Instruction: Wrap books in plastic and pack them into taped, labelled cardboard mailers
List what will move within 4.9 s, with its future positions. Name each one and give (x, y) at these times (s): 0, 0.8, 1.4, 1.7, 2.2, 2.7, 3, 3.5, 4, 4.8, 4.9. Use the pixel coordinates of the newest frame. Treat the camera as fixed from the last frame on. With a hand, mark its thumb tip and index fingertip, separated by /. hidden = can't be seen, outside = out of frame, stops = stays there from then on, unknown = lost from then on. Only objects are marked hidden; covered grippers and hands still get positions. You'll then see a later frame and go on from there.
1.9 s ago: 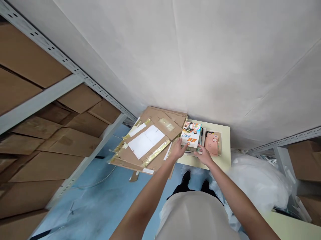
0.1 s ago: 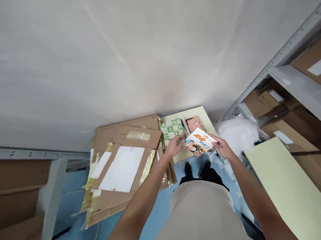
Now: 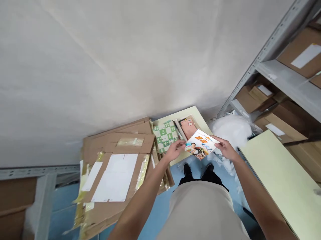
colourful paperback book: (201, 145) (310, 180) outside outside outside outside outside outside outside outside outside
left hand: (186, 145)/(186, 144) (287, 173)/(277, 172) (301, 174)/(287, 171) (299, 167)/(288, 166) (305, 171)/(293, 171) (311, 171)/(303, 164) (317, 169)/(303, 167) (319, 177)/(308, 175) (316, 179)/(304, 177) outside outside/(315, 172)
right hand: (212, 144)/(210, 137) outside/(309, 179) outside outside outside outside outside outside outside outside outside

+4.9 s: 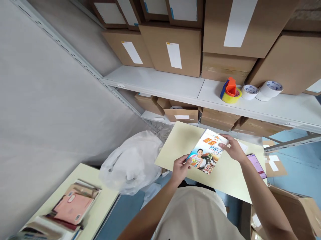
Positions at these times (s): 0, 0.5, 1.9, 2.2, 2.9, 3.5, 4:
colourful paperback book: (208, 151) (190, 144) (179, 139) (179, 136) (180, 135) stops
left hand: (192, 157)/(193, 155) (178, 150)/(181, 148) (172, 149)/(171, 145) (172, 146)/(172, 142) (172, 145)/(171, 140) (193, 126)/(195, 123) (229, 92)/(225, 89)
right hand: (218, 143)/(218, 136) (193, 154)/(196, 143) (181, 151)/(185, 145) (182, 148)/(185, 142) (181, 147)/(185, 141) (216, 125)/(220, 124) unknown

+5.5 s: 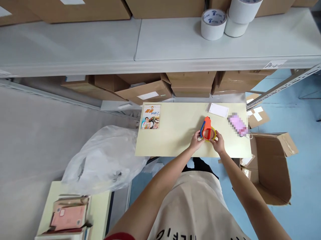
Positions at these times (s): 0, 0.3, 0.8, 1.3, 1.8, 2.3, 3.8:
left hand: (206, 139)/(202, 131) (207, 139)/(201, 130) (207, 142)/(202, 132) (186, 150)/(184, 146) (153, 160)/(153, 154) (92, 197)/(78, 189) outside
right hand: (208, 138)/(214, 130) (208, 137)/(215, 128) (209, 137)/(216, 129) (208, 142)/(211, 133) (173, 152)/(170, 149) (117, 178)/(99, 176) unknown

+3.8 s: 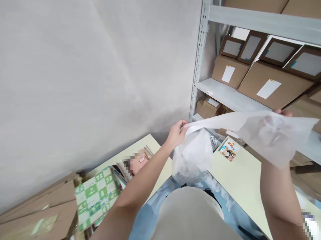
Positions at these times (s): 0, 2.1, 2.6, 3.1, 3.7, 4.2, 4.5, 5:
colourful paperback book: (229, 149) (229, 149) (229, 149) (229, 149) (229, 149) (229, 148) (229, 148) (237, 150)
translucent plastic wrapping sheet: (256, 127) (243, 173) (237, 178) (222, 172) (224, 174) (225, 171) stops
left hand: (185, 126)/(188, 125) (227, 160)/(222, 158) (237, 157)/(237, 154) (228, 181)/(234, 178) (223, 178)/(229, 173) (227, 159)/(228, 150) unknown

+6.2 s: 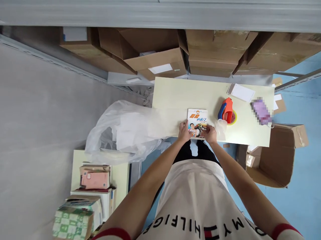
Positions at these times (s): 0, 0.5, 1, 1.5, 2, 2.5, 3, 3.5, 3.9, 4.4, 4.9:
colourful paperback book: (198, 123) (198, 123) (203, 123) (202, 121) (203, 122) (212, 122) (197, 122) (201, 119) (202, 119) (200, 115) (193, 119)
translucent plastic wrapping sheet: (173, 124) (175, 122) (174, 121) (178, 120) (181, 120) (185, 123) (180, 122) (184, 118) (184, 118) (185, 117) (188, 120)
left hand: (191, 132)/(188, 120) (192, 135)/(190, 124) (195, 134)/(196, 123) (195, 133)/(201, 125) (197, 134)/(201, 127) (209, 130)/(211, 124) (194, 127)/(195, 125) (195, 125)/(192, 117) (197, 129)/(194, 122) (193, 122)/(197, 120) (186, 125)/(186, 120)
right hand: (204, 130)/(205, 126) (218, 132)/(226, 130) (215, 132)/(217, 132) (197, 135)/(192, 131) (207, 132)/(211, 129) (212, 133)/(216, 130) (196, 134)/(200, 127) (202, 131)/(207, 126) (207, 129)/(211, 125) (194, 127)/(200, 122) (198, 128)/(204, 123)

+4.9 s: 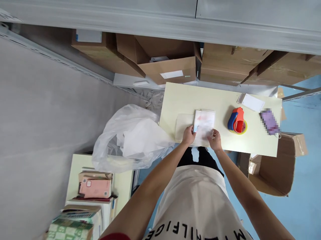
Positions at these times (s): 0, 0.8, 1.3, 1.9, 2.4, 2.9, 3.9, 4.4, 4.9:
colourful paperback book: (204, 126) (210, 120) (196, 121) (192, 115) (174, 99) (177, 99) (177, 99) hidden hidden
translucent plastic wrapping sheet: (198, 127) (210, 123) (196, 124) (194, 118) (177, 104) (175, 102) (175, 102) (175, 102) hidden
left hand: (195, 132)/(195, 127) (205, 128)/(206, 128) unknown
right hand: (208, 136)/(213, 130) (208, 132)/(212, 127) (201, 133)/(204, 127) (195, 130)/(197, 125) (179, 116)/(182, 110) (188, 124)/(190, 118) (139, 234)/(142, 216) outside outside

